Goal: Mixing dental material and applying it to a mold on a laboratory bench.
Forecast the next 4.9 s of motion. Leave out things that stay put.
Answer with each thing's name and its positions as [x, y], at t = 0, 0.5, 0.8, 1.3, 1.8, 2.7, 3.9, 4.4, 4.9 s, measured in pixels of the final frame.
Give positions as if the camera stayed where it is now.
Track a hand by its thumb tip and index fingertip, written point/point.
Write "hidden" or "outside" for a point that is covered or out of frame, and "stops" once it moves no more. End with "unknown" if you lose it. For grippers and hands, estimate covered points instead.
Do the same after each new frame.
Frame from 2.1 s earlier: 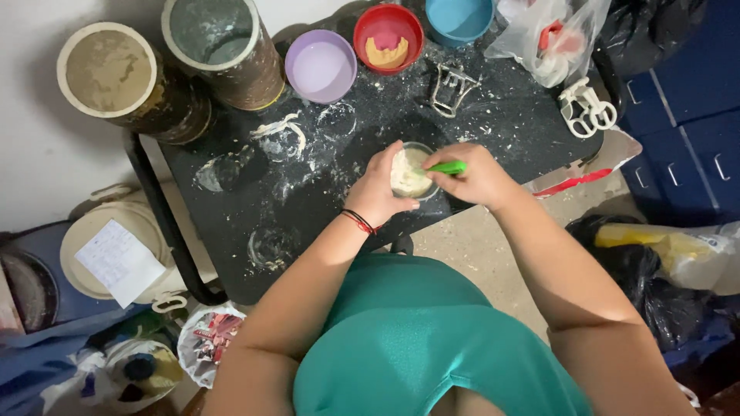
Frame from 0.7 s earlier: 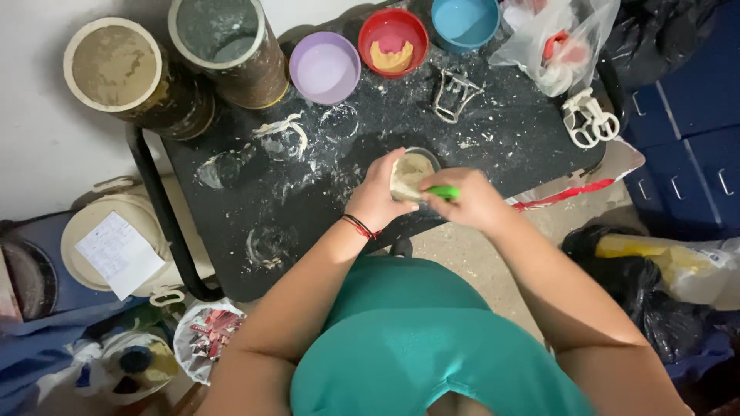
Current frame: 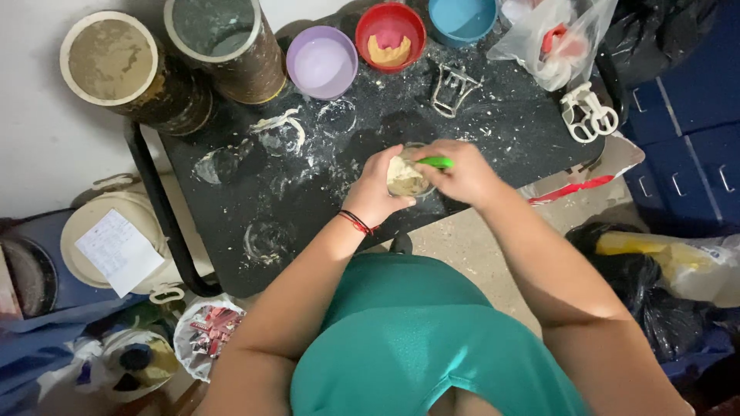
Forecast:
small translucent mixing cup: [409, 173] [410, 172] [411, 164] [409, 164] [408, 168] [398, 164] [342, 190] [335, 212] [353, 250]
green plastic spatula: [431, 163] [436, 166] [420, 185] [419, 180] [422, 170] [438, 152] [355, 169] [353, 206] hidden
left hand: [413, 202]/[401, 147] [414, 202]/[401, 146] [418, 201]/[404, 144] [416, 200]/[404, 141] [420, 204]/[407, 142] [403, 201]/[375, 137] [311, 176]/[328, 150] [299, 204]/[316, 172] [318, 245]/[325, 215]
right hand: [417, 168]/[414, 160] [421, 167]/[416, 161] [404, 192]/[399, 184] [399, 187]/[399, 183] [403, 179]/[397, 171] [449, 143]/[443, 140] [382, 167]/[386, 163] [366, 210]/[379, 210] [391, 282]/[397, 294]

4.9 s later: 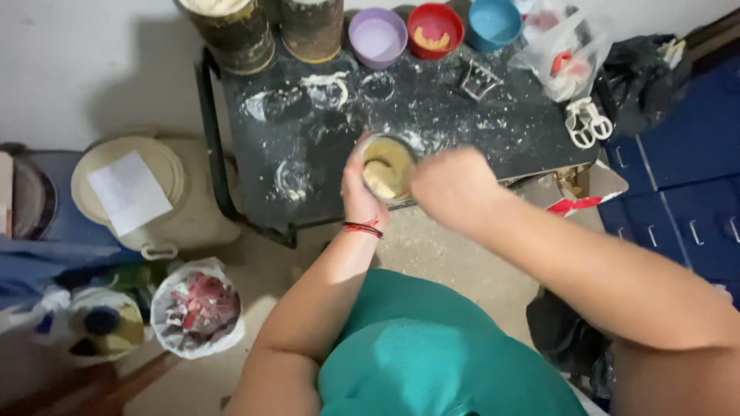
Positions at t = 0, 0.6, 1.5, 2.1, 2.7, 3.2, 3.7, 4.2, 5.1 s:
small translucent mixing cup: [387, 168] [374, 183] [283, 151] [264, 156] [242, 147] [245, 140] [255, 136] [275, 129] [296, 141]
green plastic spatula: hidden hidden hidden [248, 133] [228, 118] [227, 138] [310, 140] [335, 140] [258, 104]
left hand: [360, 154]/[368, 133] [344, 176]/[354, 151] [253, 127]/[273, 116] [231, 128]/[253, 123] [210, 117]/[236, 115] [212, 113]/[236, 112] [214, 106]/[240, 104] [237, 103]/[255, 99] [266, 115]/[281, 108]
right hand: [426, 181]/[429, 193] [415, 196]/[415, 200] [293, 146]/[304, 152] [258, 129]/[270, 135] [240, 111]/[257, 126] [240, 134]/[251, 144] [328, 136]/[317, 132] [345, 138]/[352, 152] [273, 87]/[267, 86]

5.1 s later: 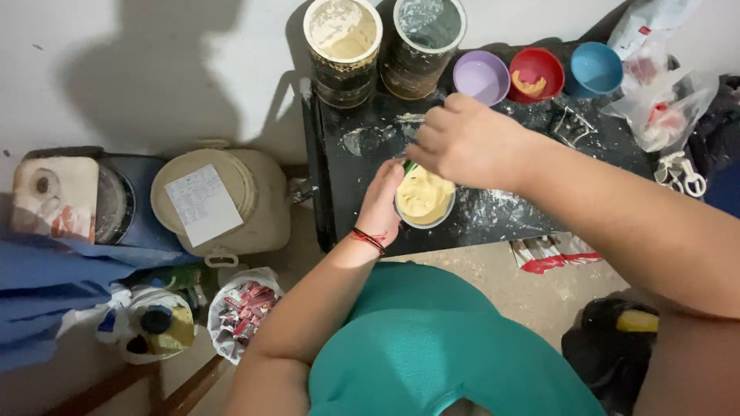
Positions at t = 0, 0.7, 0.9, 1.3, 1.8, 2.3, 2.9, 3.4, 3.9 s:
small translucent mixing cup: [424, 195] [390, 179] [384, 181] [362, 174] [381, 183] [375, 177] [358, 190] [359, 195] [363, 187]
green plastic spatula: [409, 166] [395, 163] [396, 168] [384, 201] [405, 170] [397, 181] [400, 195] [377, 190] [387, 186]
left hand: [401, 169]/[409, 160] [361, 164]/[373, 147] [367, 165]/[366, 146] [332, 163]/[340, 144] [349, 167]/[363, 149] [361, 167]/[357, 146] [319, 186]/[343, 170] [323, 184]/[338, 172] [343, 181]/[343, 159]
right hand: [427, 152]/[422, 151] [413, 152]/[407, 150] [421, 162]/[420, 163] [395, 206]/[398, 205] [426, 171]/[419, 168] [416, 187]/[412, 183] [412, 196]/[405, 194] [400, 193]/[394, 185] [406, 185]/[404, 183]

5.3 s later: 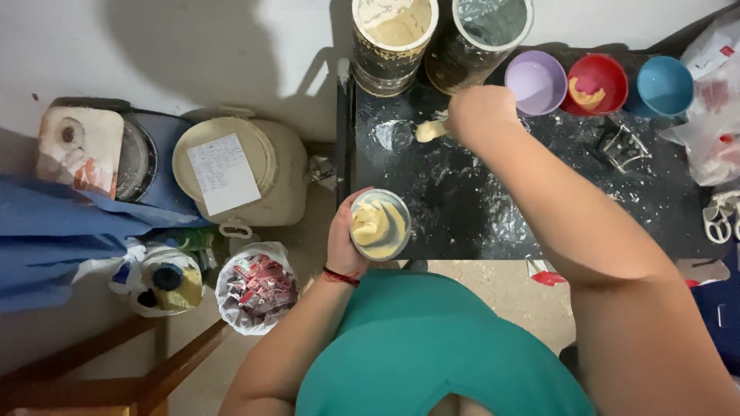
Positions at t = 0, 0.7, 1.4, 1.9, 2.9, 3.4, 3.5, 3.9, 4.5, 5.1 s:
small translucent mixing cup: [379, 224] [384, 223] [380, 222] [378, 223] [376, 223] [377, 224] [378, 223] [371, 202] [413, 199] [435, 213]
green plastic spatula: [442, 127] [428, 136] [437, 130] [438, 134] [433, 136] [445, 138] [446, 139] [458, 141] [488, 231] [481, 211]
left hand: [341, 206]/[366, 192] [349, 204]/[376, 189] [341, 200]/[372, 187] [338, 200]/[368, 189] [333, 202]/[368, 187] [333, 202]/[365, 189] [331, 201]/[363, 187] [334, 186]/[355, 171] [389, 169]/[406, 165] [435, 200]/[440, 173]
right hand: [455, 123]/[469, 123] [439, 147]/[443, 138] [447, 139]/[451, 129] [449, 142]/[451, 133] [437, 144]/[441, 135] [459, 145]/[461, 139] [457, 146]/[461, 138] [465, 152]/[466, 138] [503, 247]/[504, 232] [508, 234]/[502, 227]

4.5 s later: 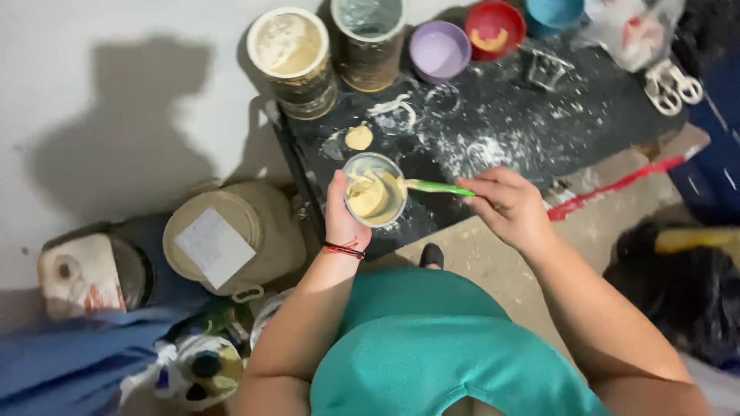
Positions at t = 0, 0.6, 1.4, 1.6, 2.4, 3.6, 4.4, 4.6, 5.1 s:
small translucent mixing cup: [373, 191] [393, 194] [330, 203] [333, 215] [336, 214] [429, 177] [555, 139] stops
green plastic spatula: [444, 188] [432, 174] [386, 133] [374, 131] [380, 126] [509, 179] [591, 117] [571, 124] [559, 131]
left hand: [340, 174]/[355, 165] [387, 182]/[383, 158] [296, 204]/[312, 186] [297, 216]/[312, 201] [299, 213]/[313, 197] [392, 161]/[408, 155] [527, 148]/[516, 134] [512, 150]/[505, 140] [469, 35]/[460, 37]
right hand: [464, 196]/[458, 183] [464, 184]/[457, 180] [398, 141]/[399, 138] [392, 138]/[386, 126] [393, 128]/[389, 124] [534, 189]/[528, 176] [599, 126]/[587, 132] [577, 130]/[571, 119] [643, 117]/[631, 104]

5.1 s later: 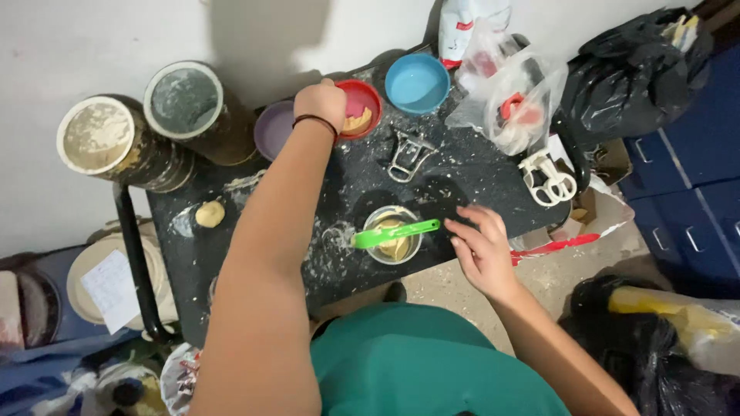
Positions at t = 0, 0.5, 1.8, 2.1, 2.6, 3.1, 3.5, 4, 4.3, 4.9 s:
green plastic spatula: [395, 233] [395, 233] [395, 233] [395, 233] [395, 233] [395, 233] [395, 233] [395, 233] [395, 233] [318, 266]
yellow dental impression mold: [358, 119] [352, 116] [305, 155] [198, 210] [216, 209] [204, 210] [208, 208] [196, 210] [205, 210] [198, 213]
left hand: [337, 107]/[332, 108] [346, 100]/[334, 101] [278, 150]/[279, 144] [173, 202]/[174, 198] [195, 200]/[197, 200] [198, 228]/[178, 201] [202, 224]/[182, 203] [176, 217]/[160, 194] [190, 217]/[202, 190] [184, 212]/[197, 183]
right hand: [456, 238]/[445, 222] [483, 238]/[476, 226] [446, 237]/[445, 223] [301, 262]/[294, 251] [227, 246]/[220, 241] [218, 220]/[208, 194] [219, 214]/[208, 191] [269, 195]/[245, 167] [432, 229]/[423, 199] [321, 275]/[313, 259]

